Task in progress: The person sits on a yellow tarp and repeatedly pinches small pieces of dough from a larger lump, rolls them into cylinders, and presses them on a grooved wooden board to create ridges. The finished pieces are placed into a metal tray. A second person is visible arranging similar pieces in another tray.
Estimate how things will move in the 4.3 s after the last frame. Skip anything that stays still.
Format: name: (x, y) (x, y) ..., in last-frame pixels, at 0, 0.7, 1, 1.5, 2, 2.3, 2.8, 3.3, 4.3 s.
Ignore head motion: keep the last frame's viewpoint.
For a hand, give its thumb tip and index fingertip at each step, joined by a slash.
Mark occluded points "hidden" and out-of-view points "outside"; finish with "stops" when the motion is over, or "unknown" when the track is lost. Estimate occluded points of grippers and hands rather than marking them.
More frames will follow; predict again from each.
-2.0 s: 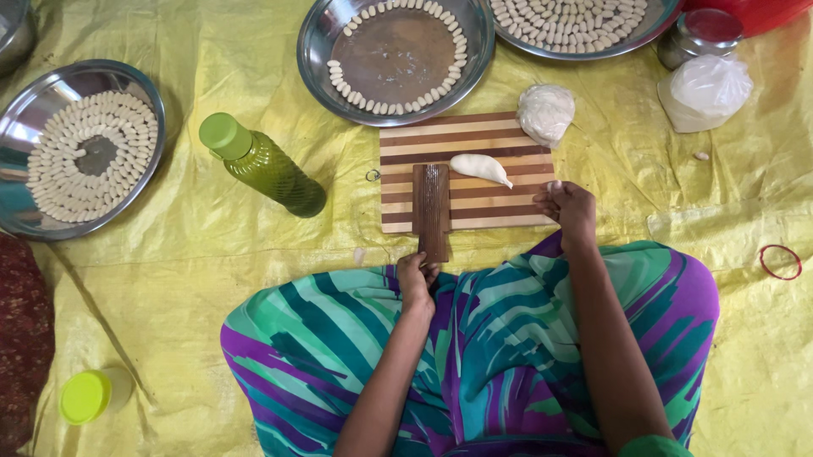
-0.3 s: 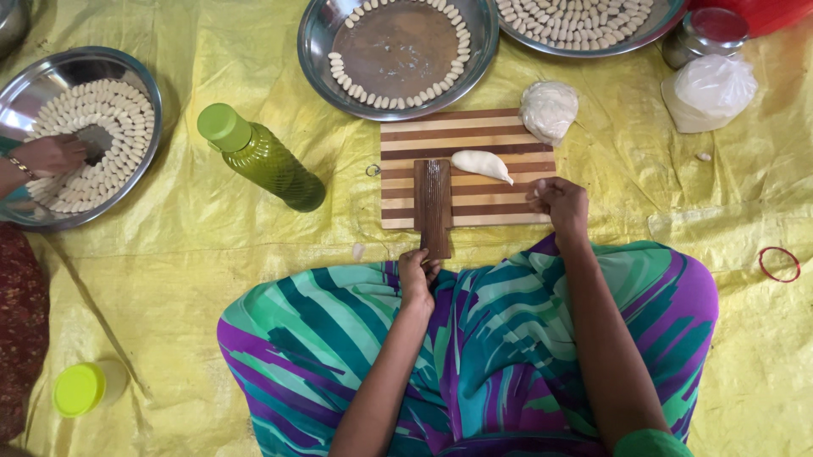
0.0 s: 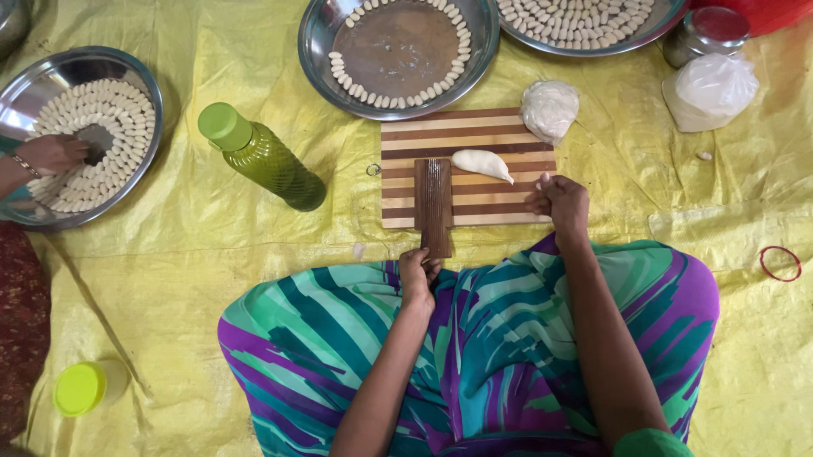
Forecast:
grooved wooden board: (433, 207) (433, 206) (434, 206) (433, 206) (433, 206) (433, 206) (432, 207) (432, 207) (437, 225)
small dough piece: (545, 180) (537, 182) (539, 183) (547, 187) (536, 191) (534, 193) (538, 181) (535, 194) (497, 204)
right hand: (539, 182)/(537, 187) (536, 182)/(535, 185) (538, 184)/(536, 185) (541, 184)/(536, 185) (529, 191)/(533, 186) (527, 194)/(530, 189) (535, 185)/(531, 189) (531, 190)/(531, 187) (497, 206)/(497, 198)

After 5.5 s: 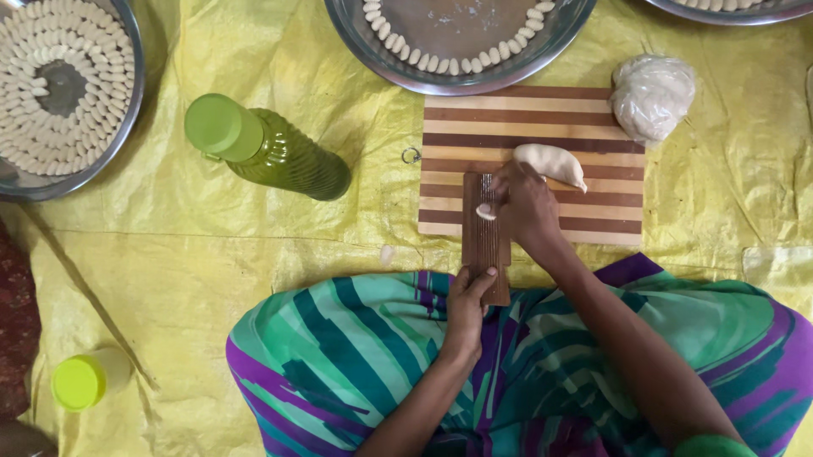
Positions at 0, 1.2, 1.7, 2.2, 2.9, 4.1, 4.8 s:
grooved wooden board: (485, 237) (497, 216) (512, 237) (505, 224) (496, 205) stops
small dough piece: (485, 212) (443, 40) hidden hidden hidden hidden hidden
left hand: (491, 269)/(491, 272) (506, 284)/(489, 273) (517, 309)/(498, 296) (505, 291)/(487, 278) (483, 249)/(471, 244) (464, 239)/(452, 234) (460, 238)/(449, 233)
right hand: (485, 209)/(499, 189) (460, 43)/(458, 40) unknown

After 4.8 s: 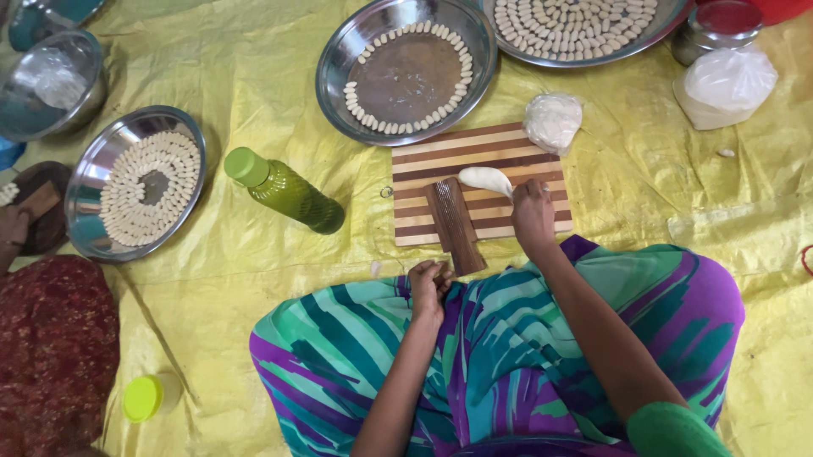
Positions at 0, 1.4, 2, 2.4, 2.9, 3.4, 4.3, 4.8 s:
small dough piece: hidden (523, 214) (532, 190) (532, 198) (536, 195) (546, 199) (532, 199) (536, 194)
right hand: (517, 199)/(517, 196) (523, 218)/(526, 209) (533, 201)/(534, 191) (533, 201)/(532, 190) (536, 194)/(534, 189) (532, 193)/(535, 195) (534, 197)/(540, 198) (531, 194)/(535, 203)

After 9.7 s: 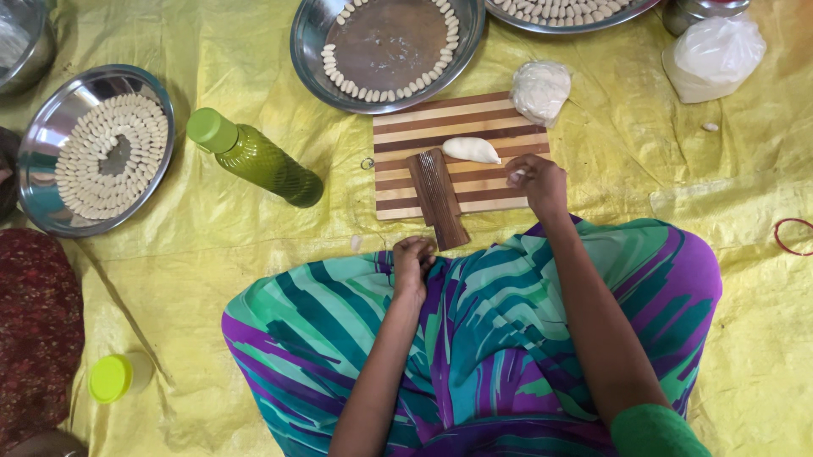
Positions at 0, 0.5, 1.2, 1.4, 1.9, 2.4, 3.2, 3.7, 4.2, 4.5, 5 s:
grooved wooden board: (438, 198) (438, 198) (438, 198) (438, 198) (438, 198) (438, 198) (442, 217) stops
small dough piece: (516, 175) (517, 177) hidden hidden hidden hidden (460, 210) (440, 204) (439, 186) (436, 186) (440, 166)
left hand: (422, 240)/(417, 238) (429, 239)/(426, 237) (423, 228)/(438, 203) (401, 248)/(422, 201) (388, 232)/(419, 198) (367, 236)/(377, 213) (451, 249)/(450, 254) stops
right hand: (510, 170)/(513, 170) (506, 180)/(512, 173) (428, 220)/(431, 196) (406, 245)/(415, 212) (394, 262)/(393, 224) (415, 262)/(412, 250) (461, 212)/(462, 206) (437, 210)/(444, 194) (444, 167)/(445, 161) (445, 177)/(445, 162) (443, 165)/(440, 158)

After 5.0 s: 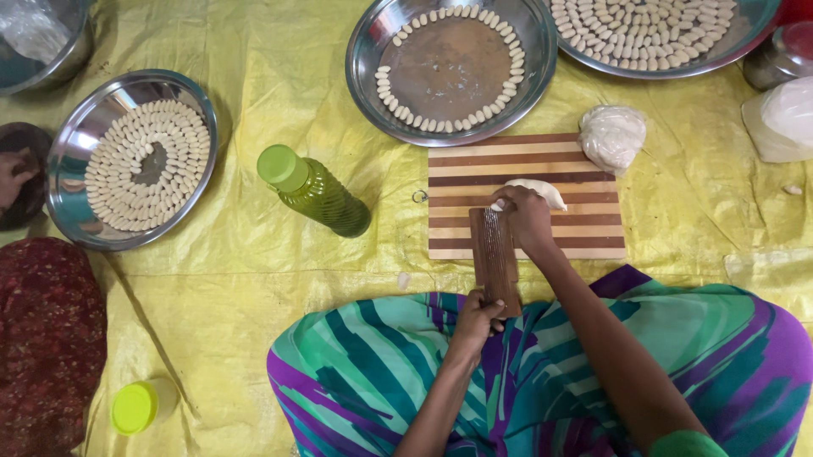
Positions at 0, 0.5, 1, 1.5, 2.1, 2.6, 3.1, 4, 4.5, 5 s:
grooved wooden board: (494, 261) (498, 245) (498, 245) (498, 245) (498, 245) (495, 254) (491, 257) stops
small dough piece: (497, 206) (470, 305) hidden hidden hidden (543, 295) (546, 265) (546, 267) (517, 247) (494, 242)
left hand: (500, 300)/(496, 297) (456, 272)/(481, 262) (455, 328)/(492, 269) (445, 308)/(477, 266) (440, 293)/(473, 260) (494, 289)/(492, 286) (493, 288)/(490, 289) (497, 289)/(494, 290) stops
right hand: (500, 205)/(497, 196) (478, 309)/(476, 296) (453, 342)/(458, 302) (439, 362)/(434, 310) (447, 347)/(446, 303) (539, 290)/(525, 285) (545, 264)/(538, 269) (546, 264)/(546, 264) (518, 252)/(519, 242) (494, 247)/(501, 232)

